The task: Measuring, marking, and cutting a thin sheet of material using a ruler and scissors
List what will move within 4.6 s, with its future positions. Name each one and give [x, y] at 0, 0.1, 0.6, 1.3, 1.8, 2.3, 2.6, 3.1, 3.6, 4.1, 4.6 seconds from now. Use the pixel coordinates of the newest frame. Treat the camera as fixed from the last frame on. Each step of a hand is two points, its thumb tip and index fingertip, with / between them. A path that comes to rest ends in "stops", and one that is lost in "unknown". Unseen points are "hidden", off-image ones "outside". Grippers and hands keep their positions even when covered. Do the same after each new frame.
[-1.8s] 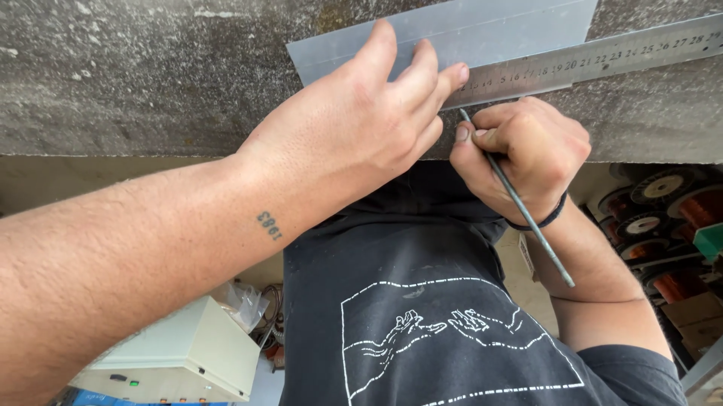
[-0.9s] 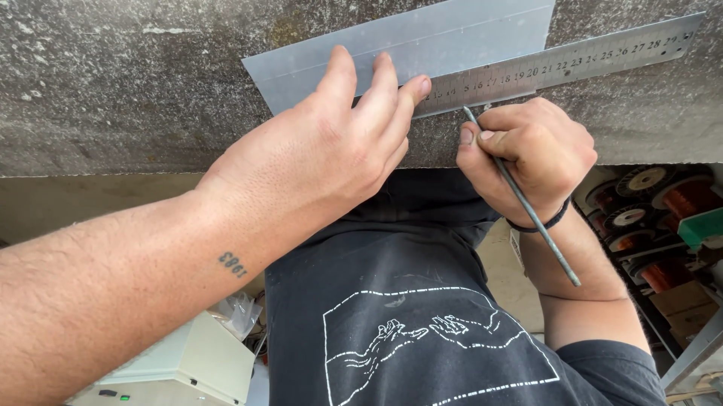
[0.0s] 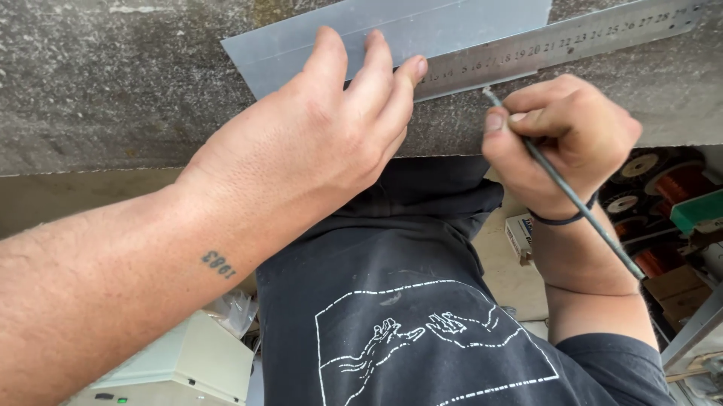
steel ruler: [474, 67] [473, 68] [479, 56] [494, 42] [492, 47] [488, 49] [476, 62] [464, 62] [473, 90] [464, 119] [405, 192]
thin metal scribing rod: [564, 184] [582, 174] [597, 121] [578, 170] [554, 174] [567, 173] [568, 174] [551, 180] [617, 190] [536, 162] [504, 224]
left hand: [370, 140]/[408, 87] [369, 142]/[410, 87] [403, 108]/[404, 110] [478, 100]/[484, 53] [477, 98]/[500, 35] [473, 97]/[496, 28] [465, 111]/[471, 71] [457, 87]/[447, 82] [434, 91]/[471, 69] [372, 131]/[370, 91] [355, 220]/[302, 215]
right hand: [493, 99]/[519, 141] [513, 95]/[548, 119] [515, 69]/[539, 43] [506, 92]/[548, 147] [495, 88]/[520, 141] [494, 88]/[533, 119] [494, 93]/[539, 126] [498, 101]/[521, 126] [596, 145]/[565, 98] [509, 132]/[542, 106] [512, 181]/[499, 181]

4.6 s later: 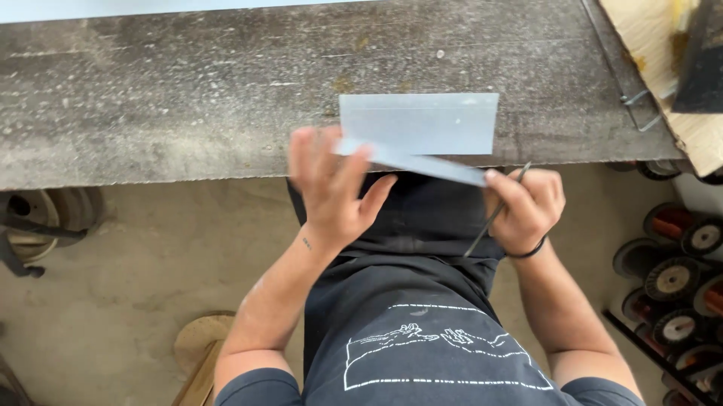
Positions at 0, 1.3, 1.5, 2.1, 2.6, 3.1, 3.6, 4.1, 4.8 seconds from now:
steel ruler: [424, 165] [384, 113] [389, 121] [390, 144] stops
thin metal scribing rod: [498, 210] [505, 142] [504, 142] [504, 142] [470, 72] [467, 85] [464, 90] [461, 100] [469, 156]
small translucent plastic sheet: [418, 124] [463, 109] [463, 110] [464, 108] [453, 109] stops
left hand: [395, 178]/[370, 145] [391, 130]/[380, 96] [400, 153]/[391, 99] [408, 171]/[388, 129] [403, 169]/[389, 124] [403, 170]/[392, 123] [408, 170]/[392, 122] [407, 172]/[393, 123] [407, 172]/[388, 130]
right hand: [495, 177]/[486, 178] [491, 122]/[486, 101] [488, 122]/[484, 103] [492, 115]/[486, 91] [413, 89]/[431, 91] [407, 88]/[427, 95] [408, 88]/[427, 97] [406, 92]/[429, 103] [413, 141]/[430, 146]

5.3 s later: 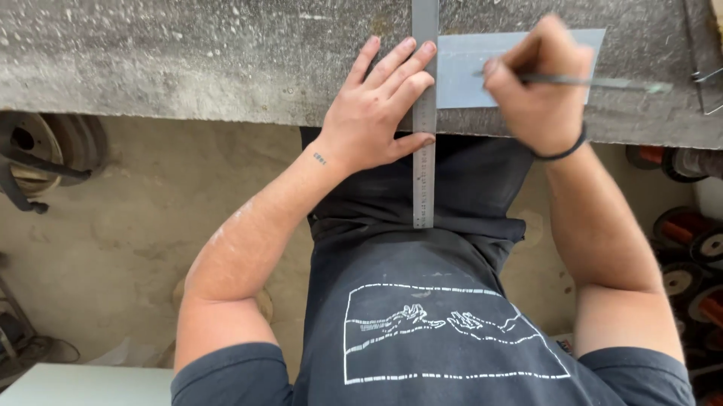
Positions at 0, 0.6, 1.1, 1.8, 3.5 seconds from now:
steel ruler: [425, 101] [443, 104] [452, 103] stops
thin metal scribing rod: [572, 80] [557, 57] [557, 63] [552, 65] [589, 60]
left hand: [438, 136]/[427, 83] [455, 142]/[445, 89] [465, 141]/[454, 87] [466, 141]/[453, 86] [473, 144]/[456, 92]
right hand: [487, 55]/[513, 72] [486, 40]/[504, 51] [486, 44]/[500, 54] [485, 43]/[500, 60] [515, 36]/[530, 61]

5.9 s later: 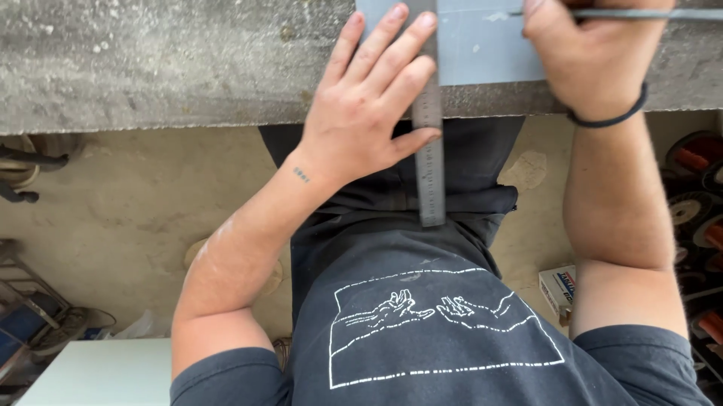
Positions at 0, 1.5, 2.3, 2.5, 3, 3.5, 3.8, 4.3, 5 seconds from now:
steel ruler: [426, 88] [453, 72] [464, 72] [466, 71] [465, 79] stops
thin metal scribing rod: [627, 14] [638, 35] [623, 22] [622, 25] [618, 25] [613, 30] [611, 32] [607, 37] [578, 78]
left hand: [447, 137]/[428, 68] [474, 126]/[471, 22] [477, 112]/[472, 30] [482, 113]/[478, 31] [468, 120]/[480, 34] [472, 118]/[477, 36] [476, 116]/[479, 37] [472, 117]/[477, 36] [462, 123]/[474, 36]
right hand: outside/[557, 28] [532, 0]/[556, 18] outside/[532, 11] outside/[534, 9] outside/[536, 7] outside/[529, 21] outside/[528, 20] outside/[529, 19] [499, 22]/[527, 48]

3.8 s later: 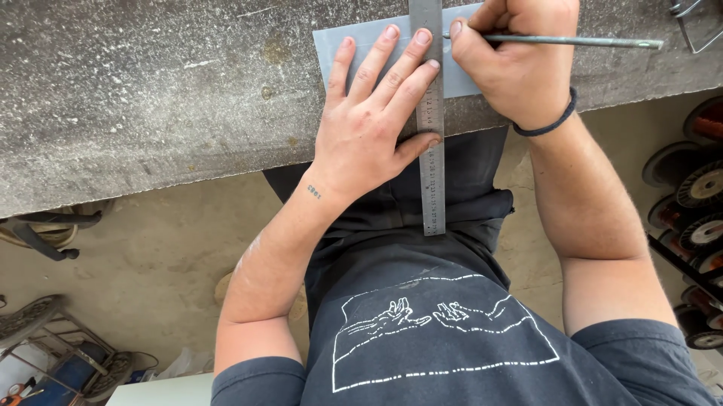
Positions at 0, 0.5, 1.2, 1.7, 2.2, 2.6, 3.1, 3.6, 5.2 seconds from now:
steel ruler: [429, 96] [428, 95] [427, 98] [428, 101] [453, 97] [455, 98] [458, 96] [452, 95] [458, 102]
thin metal scribing rod: [554, 39] [551, 44] [532, 85] [597, 57] [592, 39] [592, 40] [588, 44] [586, 49] hidden
left hand: [446, 132]/[433, 63] [443, 133]/[432, 62] [437, 138]/[429, 62] [441, 135]/[429, 65] [461, 134]/[459, 60] [467, 132]/[462, 59] [468, 131]/[463, 59] [456, 132]/[460, 60] [466, 132]/[462, 65]
right hand: [458, 20]/[476, 40] [458, 22]/[477, 39] [451, 45]/[480, 64] [491, 31]/[506, 57] [498, 12]/[510, 36] [496, 12]/[515, 44] [493, 13]/[512, 44] [492, 18]/[514, 41] unknown

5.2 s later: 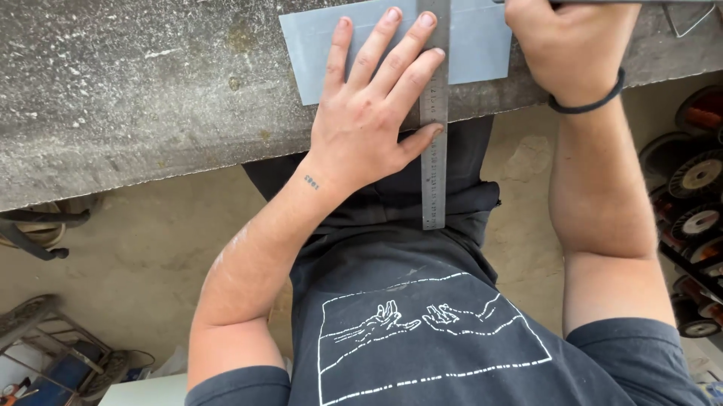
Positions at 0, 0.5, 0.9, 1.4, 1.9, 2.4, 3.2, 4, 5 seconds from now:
steel ruler: [434, 90] [437, 90] [461, 86] [461, 86] [462, 85] [249, 110] [144, 99] stops
thin metal scribing rod: hidden hidden hidden [588, 47] [604, 107] [529, 113] outside outside outside
small translucent plastic sheet: [398, 46] [398, 46] [398, 46] [398, 46] [398, 46] [398, 46] [398, 46] [398, 46] [347, 91]
left hand: [443, 122]/[437, 51] [451, 119]/[441, 51] [470, 118]/[470, 45] [469, 119]/[471, 43] [469, 118]/[470, 42] [262, 141]/[230, 75] [354, 210]/[358, 189] [335, 193]/[342, 184] [359, 180]/[371, 155]

